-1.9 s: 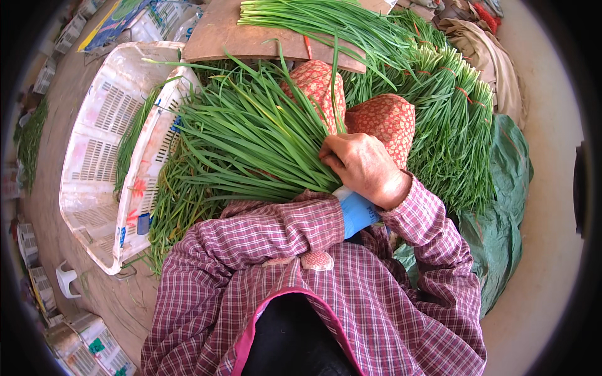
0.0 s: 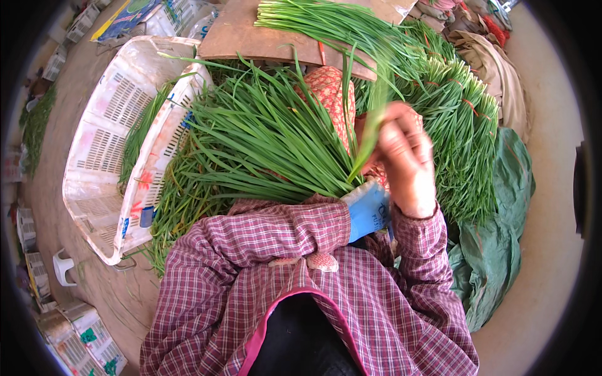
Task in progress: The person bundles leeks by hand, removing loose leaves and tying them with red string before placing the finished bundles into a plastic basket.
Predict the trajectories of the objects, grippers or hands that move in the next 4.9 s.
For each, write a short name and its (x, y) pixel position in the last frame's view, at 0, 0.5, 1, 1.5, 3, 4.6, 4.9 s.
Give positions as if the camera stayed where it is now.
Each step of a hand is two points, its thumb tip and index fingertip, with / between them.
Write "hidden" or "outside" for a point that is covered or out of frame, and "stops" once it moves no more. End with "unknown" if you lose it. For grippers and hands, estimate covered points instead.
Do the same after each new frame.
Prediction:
bunch of green leeks: (290, 143) (281, 144) (289, 140) (300, 140) (291, 139) hidden outside
left hand: (379, 206)/(375, 198) (400, 206)/(405, 204) (386, 184)/(404, 191) (388, 219)/(379, 208) (379, 211)/(382, 207) unknown
right hand: (383, 137)/(366, 129) (306, 120)/(312, 114) (343, 113)/(343, 114) (404, 142)/(398, 141) (272, 38)/(278, 33) unknown

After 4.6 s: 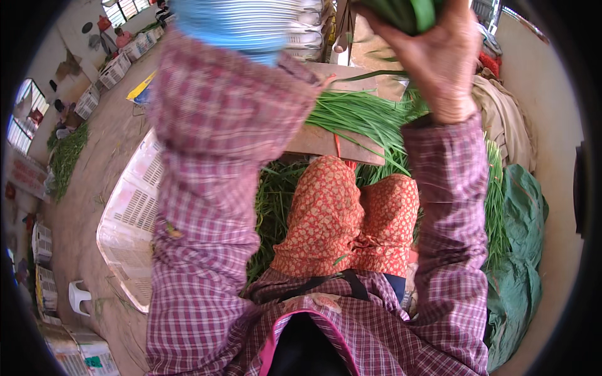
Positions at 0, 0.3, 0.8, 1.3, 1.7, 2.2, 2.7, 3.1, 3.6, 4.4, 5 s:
bunch of green leeks: (404, 13) (366, 44) (333, 82) (332, 89) (323, 101) (338, 99) (343, 102) (345, 106) (345, 106) (348, 108) (341, 106)
right hand: (367, 17)/outside (399, 80)/(391, 32) (348, 112)/(345, 77) (349, 110)/(340, 78) (334, 124)/(321, 89) (347, 124)/(343, 83) (325, 107)/(333, 84) (325, 105)/(338, 83) (323, 104)/(336, 86) (325, 104)/(337, 86) (320, 104)/(332, 88)

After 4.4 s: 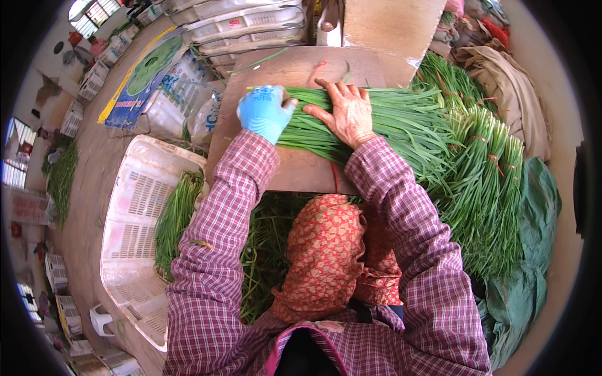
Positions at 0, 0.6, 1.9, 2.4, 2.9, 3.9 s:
left hand: (293, 102)/(282, 102) (223, 69)/(216, 72) (148, 201)/(137, 188) (176, 210)/(175, 209) (185, 196)/(181, 195) (174, 196)/(164, 199)
right hand: (307, 109)/(320, 80) (300, 111)/(313, 84) (328, 104)/(324, 76) (332, 158)/(335, 126) (293, 179)/(306, 157) (295, 185)/(295, 174)

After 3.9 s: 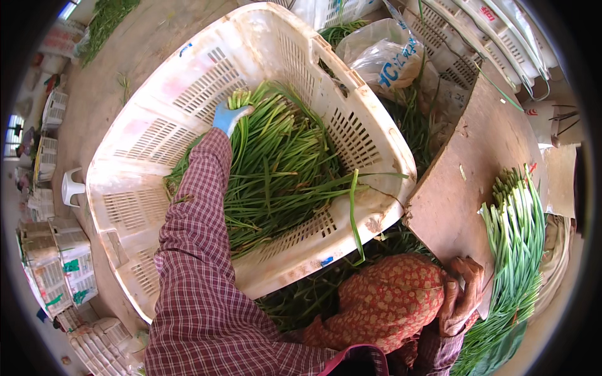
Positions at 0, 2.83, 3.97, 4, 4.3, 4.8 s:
bunch of green leeks: (240, 132) hidden outside outside outside outside
left hand: (254, 106)/(234, 97) outside (252, 359)/(290, 295) (251, 362)/(294, 300) (263, 364)/(303, 301) (293, 328)/(296, 292)
right hand: (452, 277)/(457, 262) outside/(286, 372) (432, 354)/(451, 338) (421, 363)/(441, 348) (404, 334)/(425, 332) (425, 344)/(435, 326)

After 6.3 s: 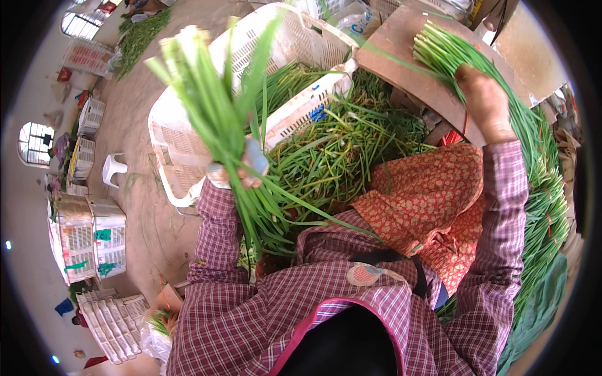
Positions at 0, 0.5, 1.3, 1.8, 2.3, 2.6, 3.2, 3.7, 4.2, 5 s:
bunch of green leeks: (226, 136) (187, 161) (178, 174) (127, 175) (314, 73) (308, 86) (296, 108) (291, 122) (292, 120) (249, 119)
few loose leek stalks: hidden hidden (260, 138) (327, 86) (365, 88) (351, 86) (350, 115) (393, 102) (362, 45) (476, 75)
left hand: (220, 171)/(248, 144) (190, 198)/(198, 120) (170, 198)/(167, 120) (121, 203)/(111, 130) (316, 99)/(326, 54) (309, 107)/(320, 83) (292, 136)/(313, 98) (284, 152)/(318, 108) (295, 147)/(309, 103) (258, 131)/(261, 110)
right hand: (462, 78)/(461, 76) (277, 181)/(287, 184) (268, 173)/(283, 177) (386, 91)/(391, 87) (386, 73)/(379, 56) (393, 57)/(388, 35) (387, 63)/(364, 72) outside/(400, 4) (324, 52)/(336, 36) (438, 39)/(449, 30)

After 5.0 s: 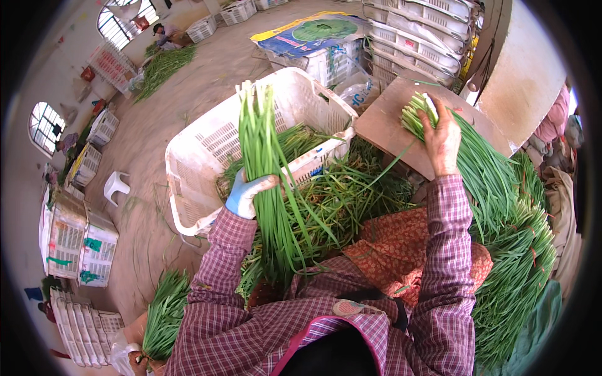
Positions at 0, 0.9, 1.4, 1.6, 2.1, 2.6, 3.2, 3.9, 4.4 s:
bunch of green leeks: (263, 169) (320, 181) (324, 182) (328, 183) (325, 187) (325, 186) (324, 186) (306, 173) (306, 170)
left hand: (270, 180)/(273, 164) (319, 143)/(319, 119) (319, 132)/(322, 114) (320, 125)/(325, 114) (325, 129)/(326, 111) (316, 123)/(319, 111) (318, 128)/(314, 113) (292, 115)/(290, 101) (296, 107)/(298, 102)
right hand: (419, 110)/(430, 100) (323, 135)/(325, 113) (320, 147)/(328, 112) (325, 150)/(331, 115) (325, 152)/(333, 122) (341, 137)/(335, 137) (335, 138)/(338, 134) (333, 120)/(331, 111) (362, 117)/(362, 122)

